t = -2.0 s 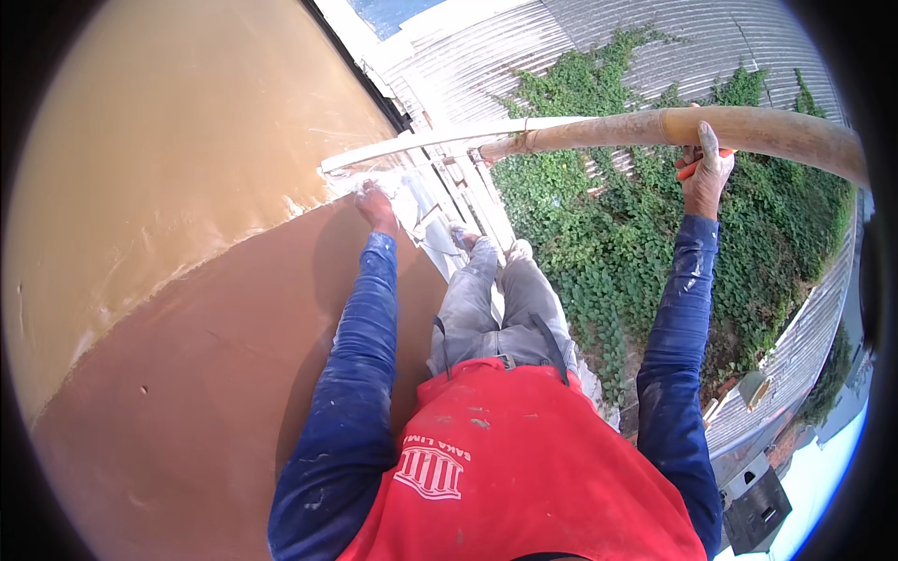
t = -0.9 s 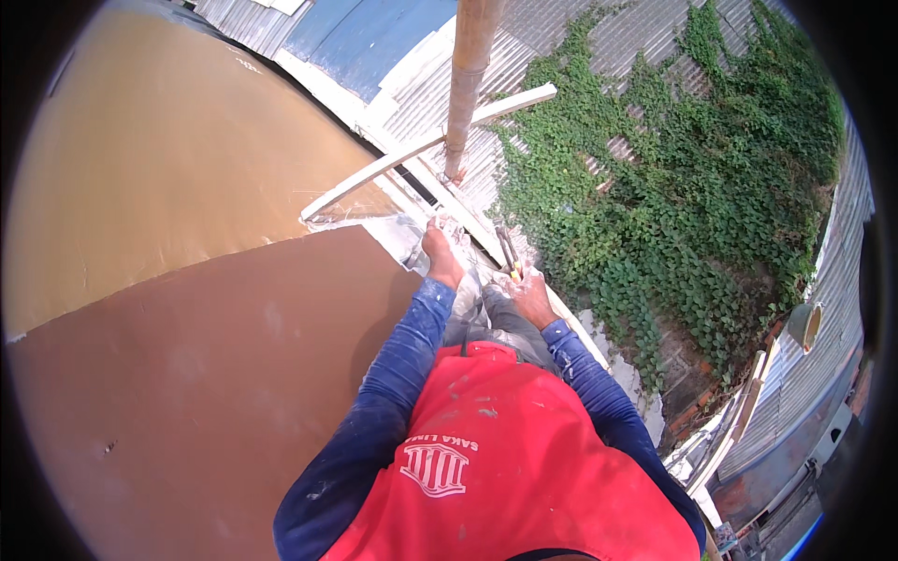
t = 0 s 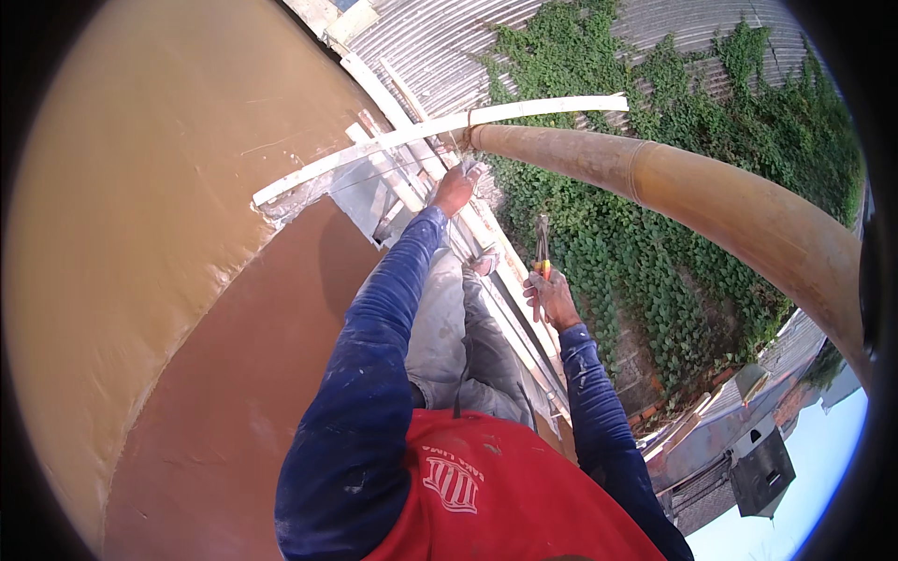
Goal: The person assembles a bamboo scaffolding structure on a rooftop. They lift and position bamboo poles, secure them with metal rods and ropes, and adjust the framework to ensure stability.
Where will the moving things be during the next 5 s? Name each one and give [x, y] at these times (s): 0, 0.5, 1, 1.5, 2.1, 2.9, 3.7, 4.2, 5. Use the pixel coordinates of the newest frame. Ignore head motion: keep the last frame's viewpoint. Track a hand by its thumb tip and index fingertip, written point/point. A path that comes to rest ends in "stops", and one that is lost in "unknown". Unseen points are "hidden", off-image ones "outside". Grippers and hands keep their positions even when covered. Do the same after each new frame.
pincers with orange-yellow handles: [543, 259] [482, 201] [484, 201] [509, 211] [573, 253] [575, 374] [611, 401] [622, 402] [584, 412]
bundle of thin tie wire: [464, 168] [466, 165] [468, 167] [472, 169] [454, 206] [579, 359] [622, 361] [624, 417] [618, 411]
left hand: [480, 168]/[476, 164] [473, 170]/[465, 166] [476, 170]/[471, 166] [474, 172]/[471, 170] [471, 222]/[469, 205] [594, 363]/[576, 357] [623, 370]/[609, 361] [609, 431]/[606, 415] [644, 414]/[636, 399]
right hand: [532, 274]/[530, 270] [471, 217]/[476, 215] [466, 214]/[466, 220] [500, 220]/[510, 232] [559, 265]/[556, 276] [564, 361]/[561, 363] [595, 410]/[607, 399] [616, 407]/[617, 399] [575, 417]/[578, 414]

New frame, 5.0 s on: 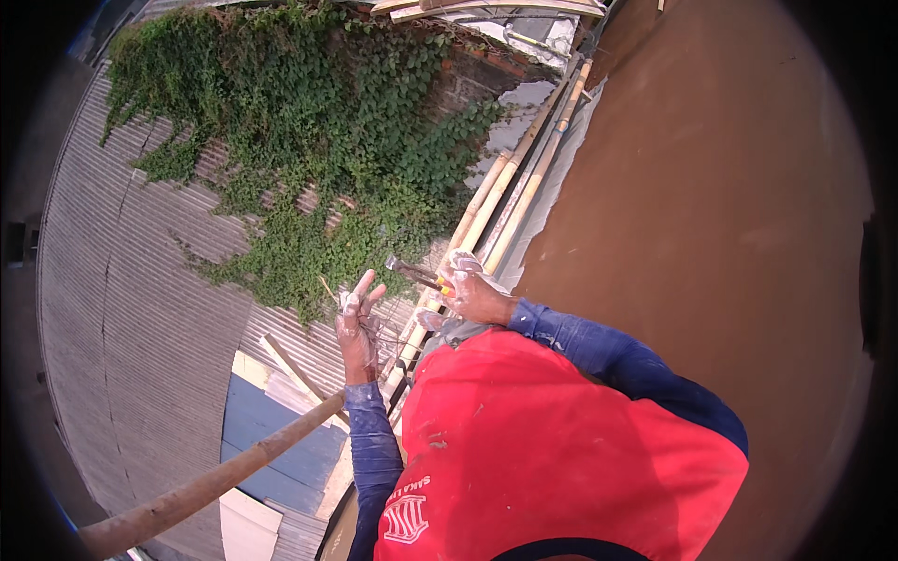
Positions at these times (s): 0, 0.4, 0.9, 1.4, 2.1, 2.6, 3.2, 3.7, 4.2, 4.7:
pincers with orange-yellow handles: [434, 282] [456, 241] [496, 174] [505, 157] [530, 109] [591, 37] [577, 46] [589, 57] [570, 50] [570, 51]
bundle of thin tie wire: [368, 325] [419, 268] [465, 180] [478, 161] [503, 122] [542, 62] [533, 67] [554, 66] [554, 54] [554, 34]
left hand: [352, 295]/[362, 284] [398, 228]/[423, 221] [461, 133]/[490, 143] [480, 114]/[503, 139] [499, 96]/[508, 96] [546, 47]/[551, 51] [531, 52]/[534, 55] [567, 52]/[558, 54] [559, 39]/[549, 41] [558, 16]/[540, 16]
right hand: [438, 295]/[442, 281] [458, 253]/[459, 237] [496, 183]/[491, 165] [507, 165]/[505, 150] [536, 116]/[533, 102] [589, 39]/[595, 36] [574, 48]/[579, 49] [582, 58]/[588, 59] [571, 52]/[575, 52] [564, 46]/[565, 53]

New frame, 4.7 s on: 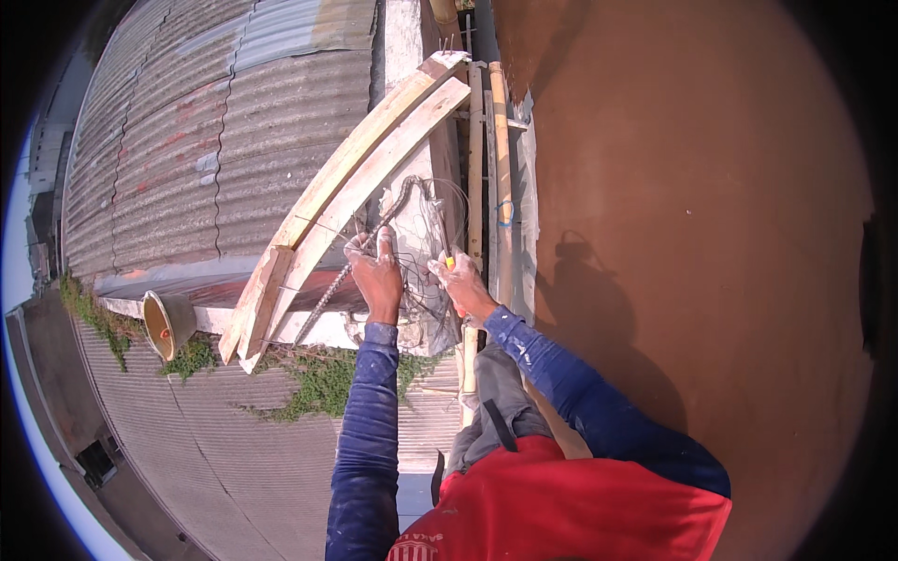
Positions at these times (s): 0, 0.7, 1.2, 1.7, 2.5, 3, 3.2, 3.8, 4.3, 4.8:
pincers with orange-yellow handles: [446, 254] [460, 254] [475, 245] [447, 232] [458, 190] [372, 163] [313, 267] [417, 465] [400, 341] [411, 133]
bundle of thin tie wire: [404, 245] [410, 212] [414, 216] [415, 242] stops
left hand: [385, 232]/[362, 238] [406, 183]/[361, 190] [421, 198]/[370, 199] [415, 328]/[394, 316] [452, 461]/[452, 458] [478, 463]/[483, 458] [485, 466]/[491, 461] [477, 486]/[478, 480] [452, 475]/[453, 468] [464, 480]/[465, 473]
right hand: [431, 264]/[441, 263] [439, 261]/[445, 273] [460, 251]/[457, 262] [437, 244]/[437, 244] [451, 191]/[472, 182] [389, 171]/[390, 141] [320, 273]/[318, 229] [433, 455]/[430, 439] [419, 335]/[417, 308] [422, 144]/[435, 129]

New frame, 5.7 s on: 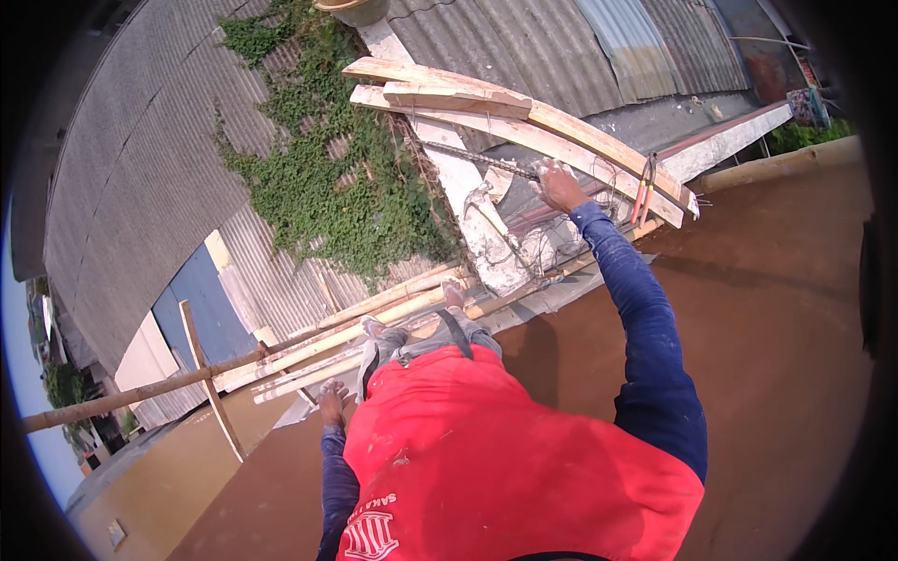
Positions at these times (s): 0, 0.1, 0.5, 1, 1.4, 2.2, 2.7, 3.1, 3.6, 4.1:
pincers with orange-yellow handles: [645, 189] [645, 189] [645, 189] [645, 189] [645, 189] [645, 189] [645, 189] [645, 189] [645, 189] [652, 172]
hooked rebar crowbar: [514, 168] [507, 167] [510, 168] [509, 161] [559, 156] [626, 181] [565, 164] [365, 258] [286, 297] [250, 409]
left hand: [333, 381]/[334, 379] [331, 376]/[332, 374] [351, 401]/[357, 403] [349, 380]/[354, 380] [343, 388]/[348, 388] [340, 360]/[342, 357] [349, 380]/[354, 380] [293, 338]/[294, 333] [305, 287]/[324, 288] [236, 399]/[255, 401]
right hand: [540, 179]/[539, 168] [532, 181]/[532, 171] [530, 175]/[530, 168] [536, 170]/[533, 153] [541, 151]/[554, 164] [658, 157]/[661, 182] [617, 123]/[632, 151] [404, 192]/[436, 219] [315, 328]/[311, 308] [634, 179]/[650, 175]

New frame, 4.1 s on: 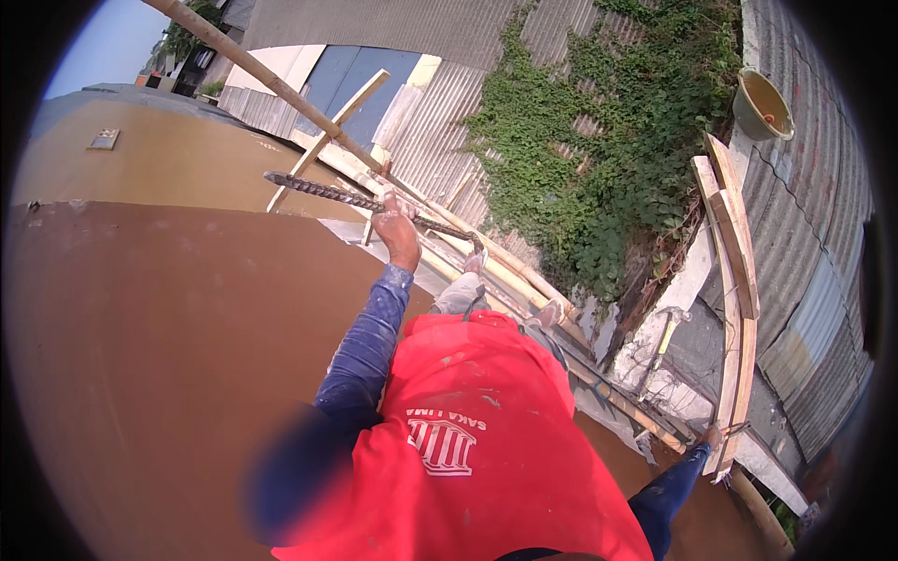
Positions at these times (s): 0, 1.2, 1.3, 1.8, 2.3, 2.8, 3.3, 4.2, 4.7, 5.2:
pincers with orange-yellow handles: [728, 431] [727, 342] [679, 294] [566, 295] [578, 316] [482, 232] [466, 227] [423, 190] [369, 157] [362, 147]
hooked rebar crowbar: [386, 209] [346, 220] [342, 225] [315, 218] [261, 147] [259, 73] [271, 53] [256, 64] [248, 60] [246, 57]
left hand: [387, 189]/[399, 211] [346, 207]/[348, 213] [342, 207]/[346, 210] [308, 205]/[313, 214] [268, 130]/[268, 140] [269, 58]/[267, 63] [283, 51]/[279, 54] [272, 60]/[270, 59] [262, 67]/[262, 66] [257, 67]/[254, 66]
right hand: [719, 419]/[725, 431] [696, 328]/[713, 339] [653, 294]/[661, 299] [557, 306]/[562, 313] [568, 324]/[565, 326] [477, 250]/[478, 258] [459, 245]/[462, 249] [414, 200]/[417, 205] [365, 162]/[371, 167] [360, 148]/[366, 154]

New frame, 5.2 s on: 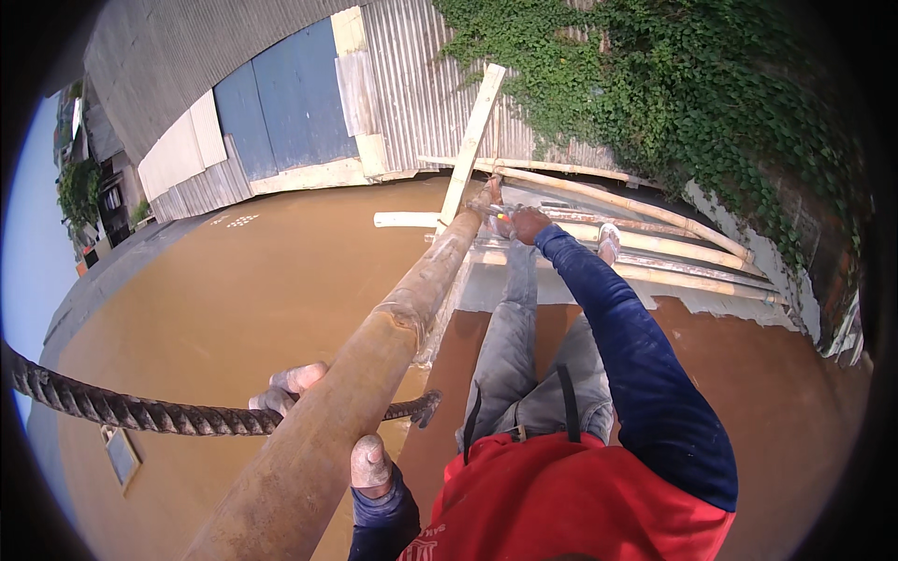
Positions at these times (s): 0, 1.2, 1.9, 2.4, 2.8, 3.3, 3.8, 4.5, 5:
pincers with orange-yellow handles: [501, 217] [508, 221] [505, 213] [513, 248] [557, 247] [623, 236] [566, 242] [489, 181] [569, 239]
hooked rebar crowbar: [253, 422] [257, 428] [226, 430] [234, 436] [260, 380] [364, 366] [458, 337] [437, 192] [461, 194]
left hand: [375, 442]/[291, 382] [369, 454]/[292, 391] [377, 479]/[289, 394] [375, 460]/[292, 389] [385, 386]/[314, 342] [410, 354]/[371, 336] [448, 320]/[457, 319] [444, 187]/[442, 193] [464, 180]/[462, 183]
right hand: [508, 225]/[515, 225] [514, 238]/[519, 234] [515, 221]/[519, 219] [508, 256]/[512, 268] [551, 264]/[559, 276] [626, 255]/[629, 257] [572, 263]/[574, 256] [515, 217]/[527, 221] [566, 251]/[573, 252]

